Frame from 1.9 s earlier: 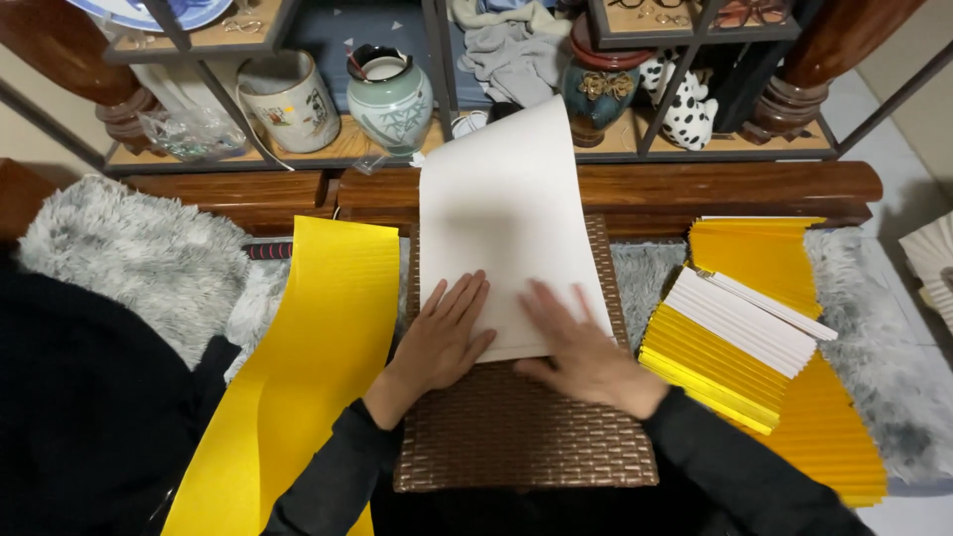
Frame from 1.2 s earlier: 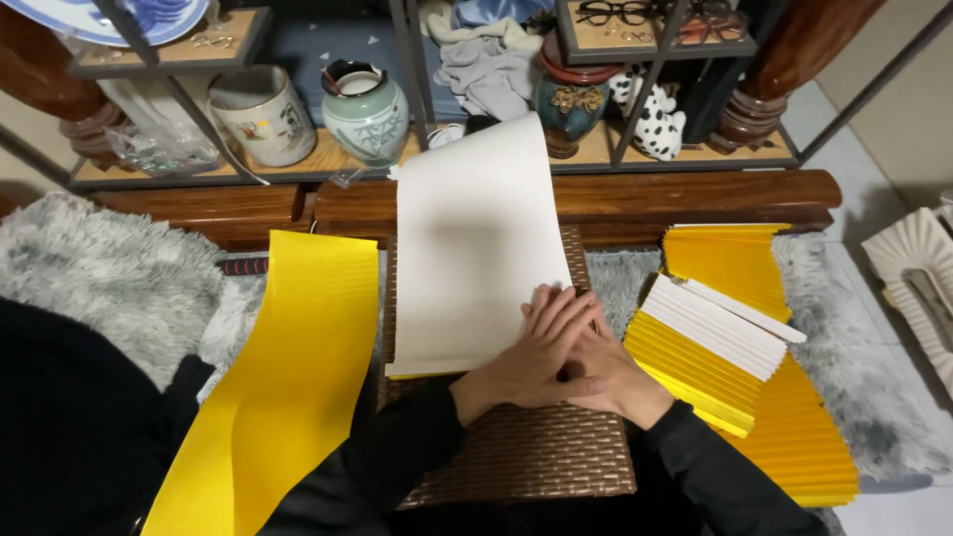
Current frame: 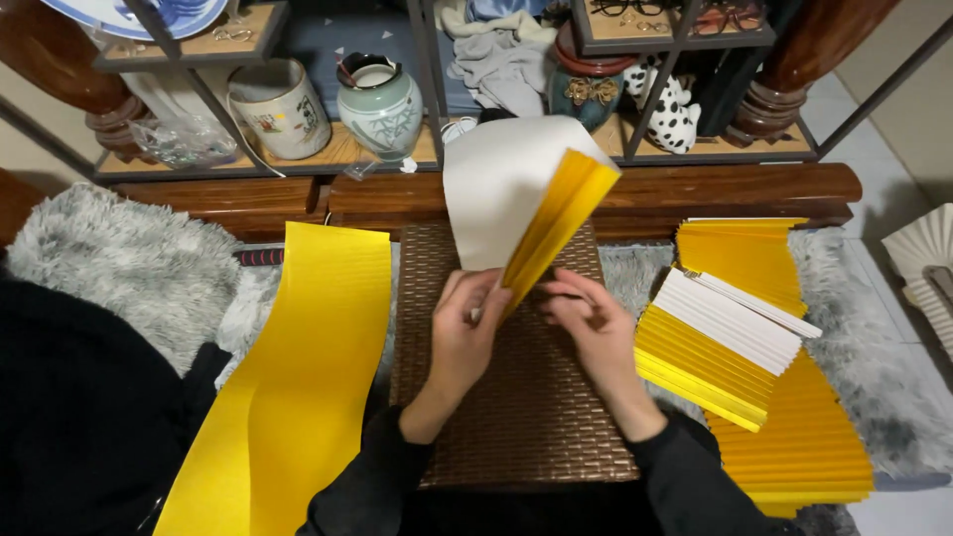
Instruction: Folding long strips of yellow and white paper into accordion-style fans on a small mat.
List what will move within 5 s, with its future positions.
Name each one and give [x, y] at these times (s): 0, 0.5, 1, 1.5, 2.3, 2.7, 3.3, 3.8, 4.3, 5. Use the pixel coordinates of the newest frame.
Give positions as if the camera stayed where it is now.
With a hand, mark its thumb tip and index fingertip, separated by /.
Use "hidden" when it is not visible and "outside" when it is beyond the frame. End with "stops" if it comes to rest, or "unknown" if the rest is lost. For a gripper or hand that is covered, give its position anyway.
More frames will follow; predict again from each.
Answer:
yellow and white paper strip with pleated end: [521, 208] [545, 188] [501, 243] [495, 263] [492, 262] [495, 255] [495, 252] [493, 254] [497, 245] [493, 245]
left hand: [508, 289]/[505, 272] [565, 330]/[563, 275] [494, 351]/[486, 338] [495, 356]/[480, 349] [494, 353]/[467, 347] [497, 346]/[478, 318] [494, 337]/[477, 299] [485, 323]/[484, 317] [506, 299]/[485, 296] [520, 295]/[513, 284]
right hand: [554, 305]/[559, 273] [580, 273]/[569, 267] [531, 345]/[507, 327] [510, 351]/[526, 346] [510, 351]/[531, 342] [510, 346]/[533, 336] [507, 335]/[518, 323] [522, 321]/[531, 317] [523, 303]/[537, 292] [554, 301]/[549, 299]

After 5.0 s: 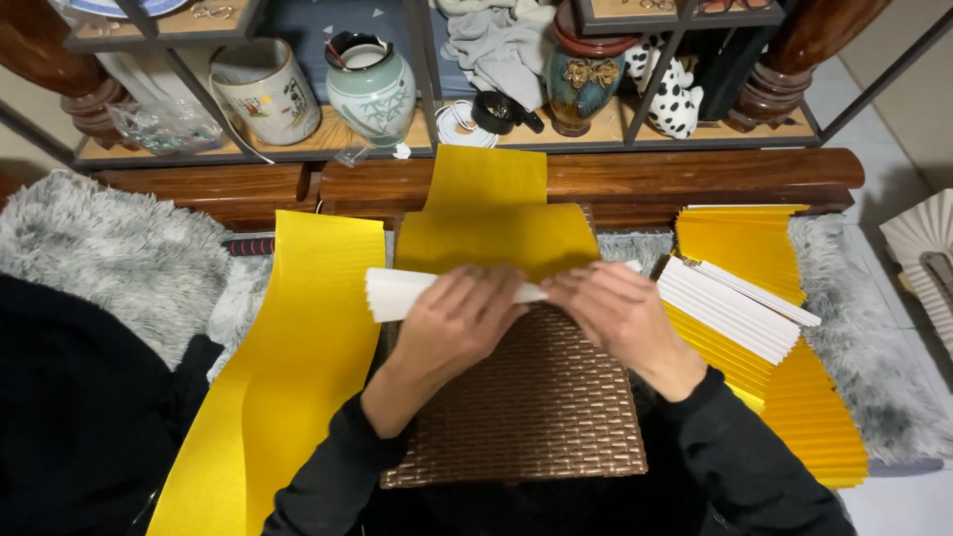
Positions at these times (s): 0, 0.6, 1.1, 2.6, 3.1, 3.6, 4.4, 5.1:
yellow and white paper strip with pleated end: [491, 241] [476, 242] [477, 243] [509, 243] [512, 247] [512, 237] [440, 258] [495, 229]
left hand: [520, 295]/[512, 283] [544, 293]/[543, 284] [547, 298]/[540, 295] [481, 322]/[477, 310] [474, 328]/[475, 314] [477, 320]/[477, 295] [517, 413]/[497, 407] [493, 375]/[473, 357]
right hand: [555, 299]/[549, 297] [563, 294]/[556, 286] [593, 298]/[585, 300] [529, 307]/[519, 308] [512, 316]/[500, 313] [553, 306]/[572, 330] [589, 334]/[542, 314] [535, 371]/[517, 353]

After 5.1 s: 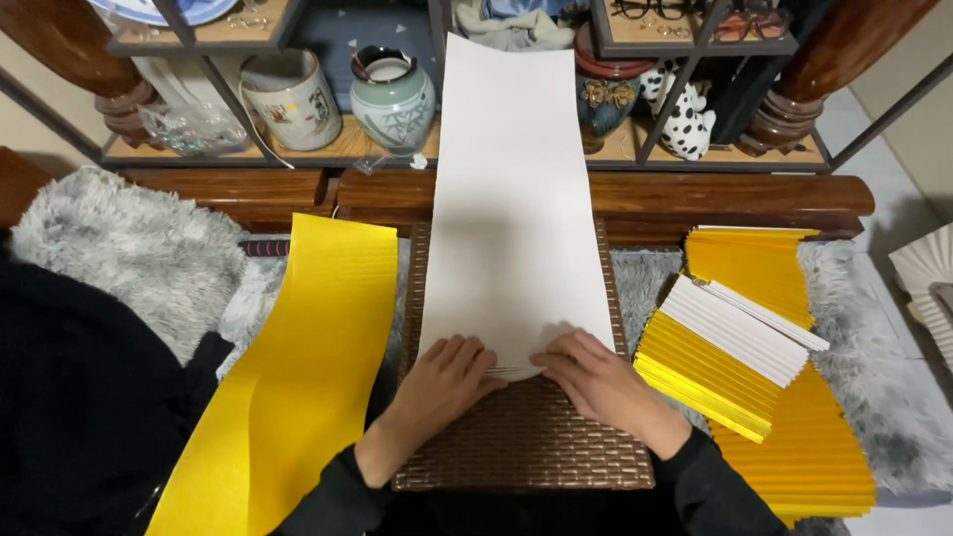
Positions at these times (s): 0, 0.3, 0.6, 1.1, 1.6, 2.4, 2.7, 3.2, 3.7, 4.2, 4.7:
yellow and white paper strip with pleated end: [514, 238] [510, 248] [510, 250] [507, 251] [515, 249] [507, 251] [509, 252] [511, 248] [542, 243] [603, 222] [538, 206]
left hand: [506, 380]/[487, 361] [508, 369]/[485, 363] [510, 359]/[494, 351] [489, 327]/[503, 285] [493, 344]/[498, 289] [613, 403]/[620, 313] [615, 404]/[627, 313] [494, 368]/[499, 334] [502, 332]/[505, 311] [577, 395]/[554, 335] [519, 366]/[519, 305]
right hand: [548, 378]/[531, 360] [540, 370]/[540, 366] [532, 356]/[538, 352] [532, 342]/[512, 305] [438, 358]/[427, 297] [535, 388]/[532, 306] [550, 378]/[542, 306] [529, 378]/[527, 305] [555, 347]/[573, 301] [597, 296]/[590, 287] [550, 359]/[521, 329]

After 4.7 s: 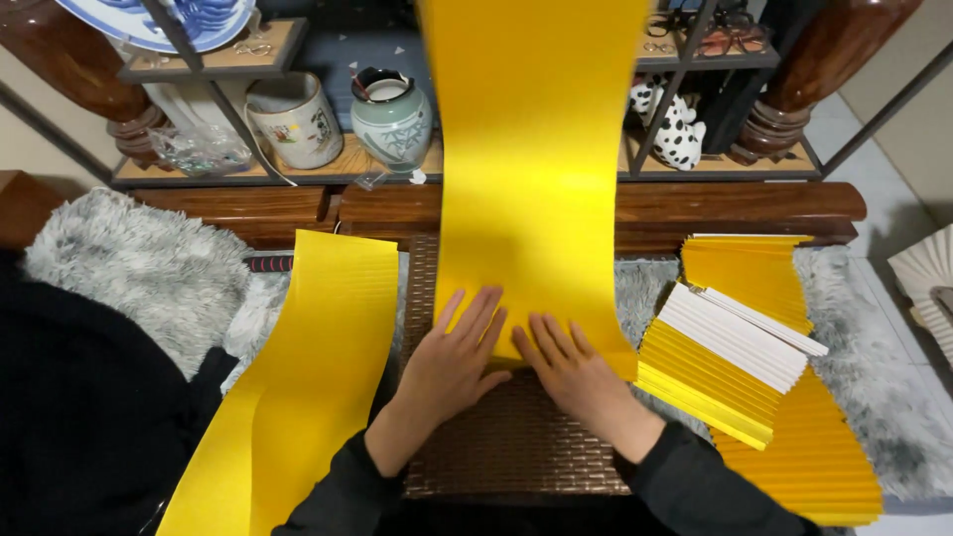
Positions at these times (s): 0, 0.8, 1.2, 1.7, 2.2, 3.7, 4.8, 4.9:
yellow and white paper strip with pleated end: [529, 216] [498, 285] [492, 282] stops
left hand: [513, 370]/[511, 311] [514, 399]/[501, 315] [521, 420]/[505, 321] [521, 419]/[510, 315] [608, 452]/[622, 343] [475, 376]/[478, 365] [491, 359]/[483, 350] [490, 359]/[484, 355]
right hand: [544, 364]/[515, 335] [500, 420]/[486, 361] [489, 324]/[488, 278] [499, 378]/[494, 313] [527, 393]/[512, 330] [547, 375]/[535, 361] [534, 350]/[529, 347] [538, 356]/[539, 354]

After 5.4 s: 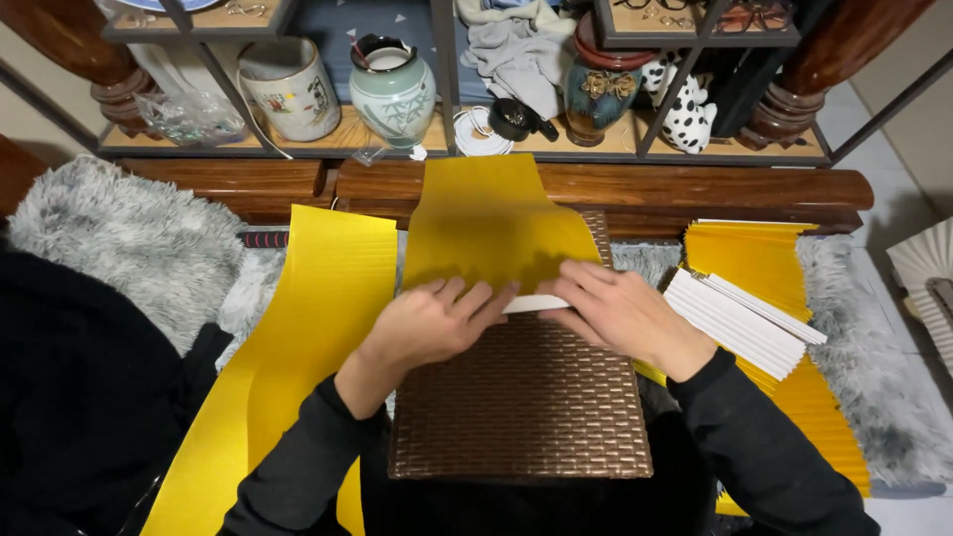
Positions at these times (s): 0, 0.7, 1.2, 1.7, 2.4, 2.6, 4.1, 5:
yellow and white paper strip with pleated end: [499, 246] [484, 247] [479, 247] [495, 250] [514, 250] [512, 252] [523, 235] [569, 150]
left hand: [505, 318]/[507, 292] [515, 305]/[512, 294] [536, 301]/[536, 288] [557, 302]/[555, 296] [533, 309]/[528, 292] [523, 307]/[519, 294] [488, 309]/[477, 291] [583, 392]/[567, 356]
right hand: [543, 316]/[549, 299] [554, 303]/[547, 289] [587, 300]/[578, 282] [588, 303]/[580, 294] [589, 305]/[571, 298] [566, 305]/[552, 295] [557, 321]/[563, 308] [629, 255]/[626, 245]

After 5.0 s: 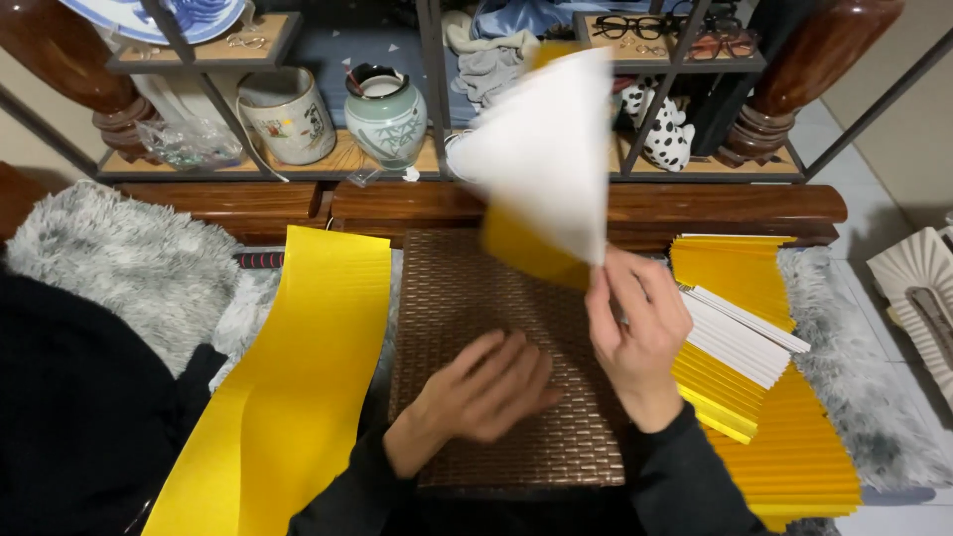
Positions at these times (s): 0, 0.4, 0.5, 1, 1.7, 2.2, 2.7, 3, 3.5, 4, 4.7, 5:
yellow and white paper strip with pleated end: [543, 171] [508, 222] [493, 252] [494, 272] [492, 271] [489, 266] [496, 272] [495, 269] [485, 274] [517, 273] [537, 244] [543, 220]
left hand: [565, 397]/[549, 363] [504, 369]/[490, 348] [503, 384]/[487, 374] [503, 371]/[484, 357] [507, 357]/[496, 343] [507, 361]/[492, 344] [503, 358]/[502, 338] [502, 354]/[493, 328] [491, 344]/[495, 329] [444, 352]/[443, 340] [518, 346]/[507, 333] [571, 383]/[546, 329]
right hand: [602, 266]/[599, 257] [565, 354]/[527, 342] [539, 381]/[519, 363] [523, 360]/[518, 357] [525, 360]/[515, 341] [523, 348]/[511, 332] [518, 346]/[528, 337] [516, 361]/[523, 337] [532, 333]/[530, 327] [606, 332]/[589, 321] [524, 311]/[558, 331] [566, 294]/[573, 301]

